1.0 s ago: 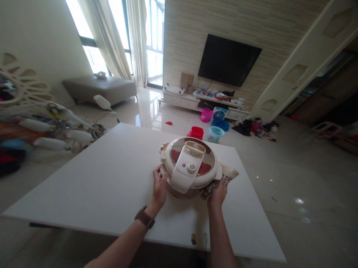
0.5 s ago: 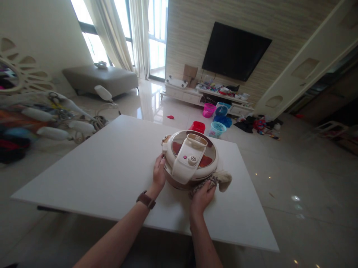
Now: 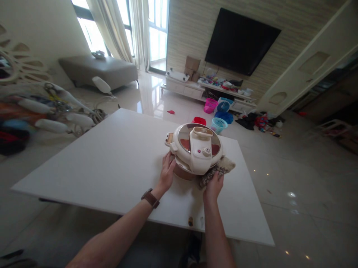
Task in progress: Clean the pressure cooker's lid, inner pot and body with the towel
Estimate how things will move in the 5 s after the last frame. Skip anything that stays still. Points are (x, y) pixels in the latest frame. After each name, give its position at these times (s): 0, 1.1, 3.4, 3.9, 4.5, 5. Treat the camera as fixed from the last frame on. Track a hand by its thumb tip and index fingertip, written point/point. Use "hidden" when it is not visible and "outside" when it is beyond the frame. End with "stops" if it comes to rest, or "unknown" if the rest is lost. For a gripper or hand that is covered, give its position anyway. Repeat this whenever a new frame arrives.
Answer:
beige patterned towel: (220, 169) (143, 158) (174, 140) (186, 138) (190, 142) (162, 146)
left hand: (174, 160)/(173, 151) (134, 157)/(135, 150) (174, 156)/(176, 146) (184, 144)/(187, 133) (185, 151)/(191, 140) (171, 154)/(166, 150)
right hand: (218, 171)/(217, 168) (197, 178)/(202, 167) (194, 176)/(194, 170) (201, 175)/(200, 170) (210, 181)/(206, 176) (207, 178)/(205, 174)

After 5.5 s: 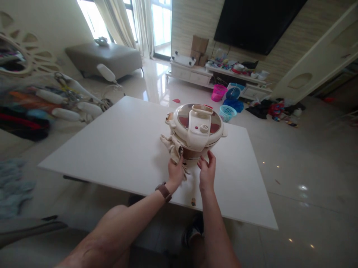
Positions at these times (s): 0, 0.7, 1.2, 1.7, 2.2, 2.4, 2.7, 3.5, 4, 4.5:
beige patterned towel: (174, 149) (180, 156) (175, 156) (185, 155) (179, 151) (168, 147) (167, 143) (163, 144) (164, 136) (164, 133)
left hand: (182, 153)/(180, 149) (188, 160)/(187, 156) (172, 151)/(171, 146) (194, 167)/(194, 163) (186, 158)/(183, 153) (173, 149)/(172, 143) (174, 149)/(173, 143) (167, 142)/(164, 137) (172, 140)/(168, 134) (171, 138)/(167, 132)
right hand: (201, 159)/(208, 151) (198, 159)/(206, 150) (206, 159)/(212, 152) (205, 158)/(209, 152) (209, 159)/(213, 153) (209, 158)/(213, 153) (208, 158)/(212, 152) (202, 159)/(206, 152) stops

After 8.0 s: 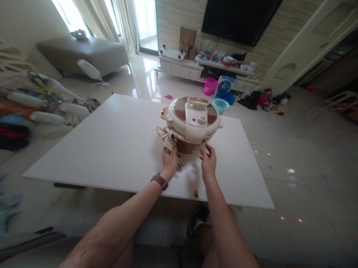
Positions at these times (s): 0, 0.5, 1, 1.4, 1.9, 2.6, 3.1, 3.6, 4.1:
beige patterned towel: (168, 139) (179, 147) (183, 149) (182, 149) (163, 140) (179, 153) (177, 152) (160, 140) (164, 138)
left hand: (174, 146)/(171, 139) (186, 154)/(184, 148) (189, 158)/(188, 150) (191, 156)/(188, 149) (169, 141)/(164, 134) (183, 152)/(179, 148) (172, 143)/(178, 143) (159, 134)/(159, 130) (167, 137)/(163, 133)

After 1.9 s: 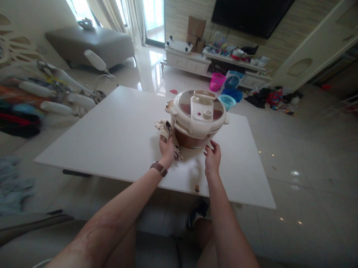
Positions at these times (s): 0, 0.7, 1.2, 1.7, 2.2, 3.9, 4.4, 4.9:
beige patterned towel: (167, 134) (182, 148) (180, 146) (163, 134) (168, 132) (179, 155) (245, 154) (206, 105)
left hand: (172, 135)/(168, 128) (186, 147)/(182, 143) (175, 137)/(181, 138) (162, 127)/(163, 124) (170, 131)/(167, 127) (175, 147)/(183, 145) (186, 144)/(188, 147) (176, 140)/(178, 141)
right hand: (207, 146)/(209, 141) (206, 147)/(209, 141) (209, 147)/(212, 141) (208, 145)/(211, 140) (204, 146)/(208, 139) (194, 149)/(188, 148) (254, 152)/(253, 147) (205, 117)/(204, 107)

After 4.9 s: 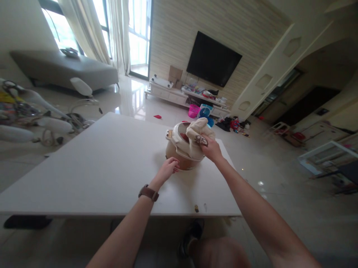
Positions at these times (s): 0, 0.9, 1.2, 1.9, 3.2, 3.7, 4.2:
beige patterned towel: (199, 134) (217, 149) (206, 164) (202, 168) (207, 162) (204, 167) (201, 169)
left hand: (178, 163)/(179, 163) (176, 163)/(177, 163) (174, 161)/(174, 162) (170, 160)/(170, 159) (180, 164)/(178, 164) (178, 161)/(176, 160) (172, 159)/(171, 158)
right hand: (199, 143)/(198, 136) (206, 156)/(206, 155) (197, 164)/(195, 166) (198, 164)/(194, 163) (202, 157)/(198, 157) (196, 164)/(193, 165) (197, 164)/(195, 164)

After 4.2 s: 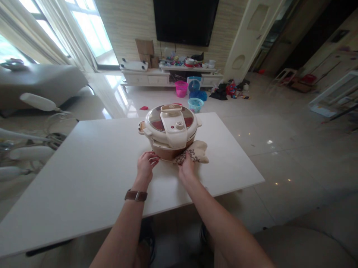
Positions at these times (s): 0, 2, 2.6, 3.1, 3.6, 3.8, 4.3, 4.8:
beige patterned towel: (195, 153) (206, 135) (193, 152) (188, 162) (182, 174) (177, 178) (135, 162) (122, 168)
left hand: (154, 155)/(154, 153) (154, 153)/(156, 153) (152, 154)/(153, 152) (164, 159)/(172, 163) (171, 168)/(179, 166) (169, 173)/(178, 169) (122, 160)/(128, 152) (116, 165)/(122, 155)
right hand: (188, 150)/(187, 150) (193, 141)/(191, 141) (185, 155)/(186, 153) unknown

